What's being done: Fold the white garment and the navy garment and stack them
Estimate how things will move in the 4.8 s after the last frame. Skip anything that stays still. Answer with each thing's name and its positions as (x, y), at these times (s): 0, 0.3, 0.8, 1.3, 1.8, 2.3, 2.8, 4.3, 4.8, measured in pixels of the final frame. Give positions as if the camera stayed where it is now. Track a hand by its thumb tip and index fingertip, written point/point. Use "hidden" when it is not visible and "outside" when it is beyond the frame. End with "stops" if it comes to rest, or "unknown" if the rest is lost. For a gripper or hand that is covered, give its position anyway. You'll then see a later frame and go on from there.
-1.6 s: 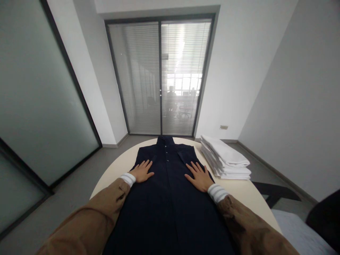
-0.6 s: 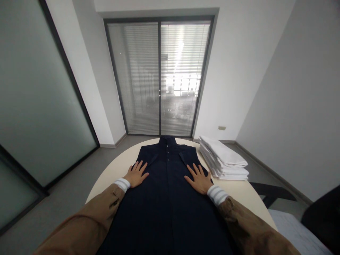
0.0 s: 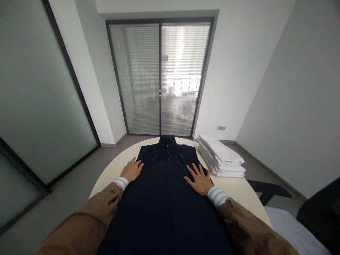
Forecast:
left hand: (143, 165)/(141, 161) (137, 164)/(133, 167) (150, 160)/(147, 161) (161, 172)/(157, 170) (160, 189)/(156, 192) (165, 201)/(164, 199) (159, 216)/(163, 213) outside/(169, 254) outside
right hand: (185, 177)/(188, 166) (179, 174)/(181, 166) (167, 180)/(168, 170) (167, 180)/(167, 170) (167, 180)/(167, 170) (168, 180)/(163, 171) (163, 163)/(159, 161) (195, 163)/(196, 159) (196, 160)/(196, 158)

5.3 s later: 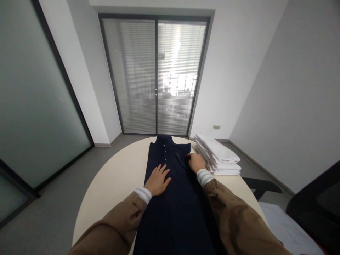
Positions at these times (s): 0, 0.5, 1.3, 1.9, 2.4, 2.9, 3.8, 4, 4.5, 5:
left hand: (171, 178)/(171, 169) (168, 177)/(168, 168) (169, 177)/(171, 166) (171, 178)/(174, 171) (170, 177)/(172, 169) (172, 180)/(173, 170) (174, 174)/(176, 167) (174, 175)/(172, 163) (164, 181)/(170, 181) (162, 195)/(166, 195)
right hand: (192, 160)/(187, 156) (173, 167)/(168, 162) (183, 194)/(187, 196) (185, 209)/(192, 215) (173, 214)/(178, 216) (175, 219)/(182, 221) (185, 176)/(184, 172) (179, 177)/(177, 166) (179, 184)/(176, 173) (176, 193)/(171, 187)

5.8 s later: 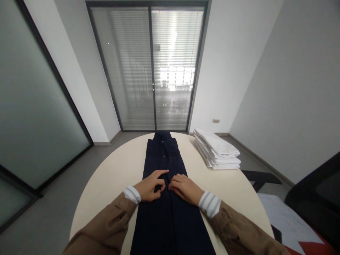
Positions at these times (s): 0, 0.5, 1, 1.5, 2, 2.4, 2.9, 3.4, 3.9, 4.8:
navy button-up shirt: (167, 196) (168, 197) (168, 196) (168, 190) (168, 190) (166, 179) (165, 176) (164, 178) (164, 171) (168, 201)
left hand: (157, 193)/(162, 193) (162, 193)/(167, 193) (167, 213)/(170, 176) (168, 187)/(167, 171) (151, 151)/(152, 149) (151, 146)/(153, 146) (150, 143)/(150, 140) (150, 143)/(152, 144) (151, 139)/(150, 135) (148, 186)/(151, 171)
right hand: (173, 188)/(169, 190) (171, 191)/(168, 193) (172, 199)/(168, 196) (172, 205)/(165, 187) (177, 154)/(177, 149) (173, 146)/(173, 143) (175, 142)/(178, 138) (171, 145)/(172, 141) (175, 135)/(176, 129) (191, 188)/(181, 173)

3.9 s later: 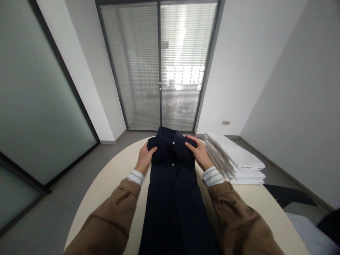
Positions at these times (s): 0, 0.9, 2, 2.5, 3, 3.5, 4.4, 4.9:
navy button-up shirt: (173, 190) (178, 231) (179, 212) (182, 225) (184, 234) (184, 209) (183, 192) (183, 191)
left hand: (158, 147)/(156, 141) (154, 209)/(157, 187) (164, 169)/(158, 160) (160, 187)/(158, 175) outside/(167, 207) (168, 228)/(169, 188) (166, 194)/(166, 190) (174, 214)/(169, 186)
right hand: (186, 144)/(187, 135) (208, 217)/(195, 193) (191, 169)/(193, 160) (202, 189)/(198, 187) outside/(202, 230) (207, 227)/(199, 204) (204, 209)/(200, 194) (205, 213)/(199, 193)

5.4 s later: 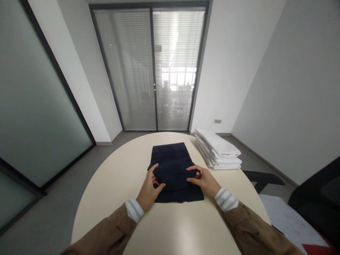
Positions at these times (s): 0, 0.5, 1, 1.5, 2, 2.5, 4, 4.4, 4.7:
navy button-up shirt: (173, 172) (173, 172) (172, 172) (173, 172) (172, 172) (172, 174) (173, 180) (176, 188) (176, 188)
left hand: (165, 183)/(157, 164) (158, 177)/(161, 174) (157, 187)/(162, 184) (161, 186)/(165, 184) (163, 194)/(165, 189) (163, 197)/(163, 195) (177, 218)/(190, 203) (180, 231)/(195, 223) (180, 232)/(196, 223)
right hand: (186, 180)/(187, 171) (188, 177)/(188, 172) (191, 189)/(189, 182) (187, 186)/(179, 176) (189, 193)/(183, 188) (185, 199)/(183, 197) (190, 184)/(188, 189) (193, 160)/(193, 154) (189, 158)/(187, 155)

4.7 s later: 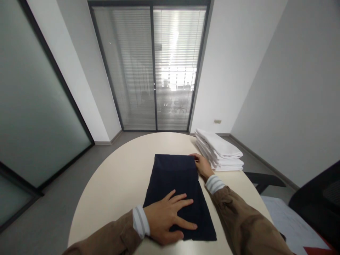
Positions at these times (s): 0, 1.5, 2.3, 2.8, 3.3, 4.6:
navy button-up shirt: (177, 191) (177, 203) stops
left hand: (182, 240)/(199, 230) (155, 164)/(155, 155) (151, 159)/(154, 157) (166, 180)/(169, 169) (158, 169)/(154, 160) (172, 174)/(175, 166)
right hand: (191, 160)/(188, 157) (175, 180)/(171, 168) (188, 164)/(187, 161) (188, 170)/(189, 161) (179, 179)/(178, 168) (178, 171)/(175, 165)

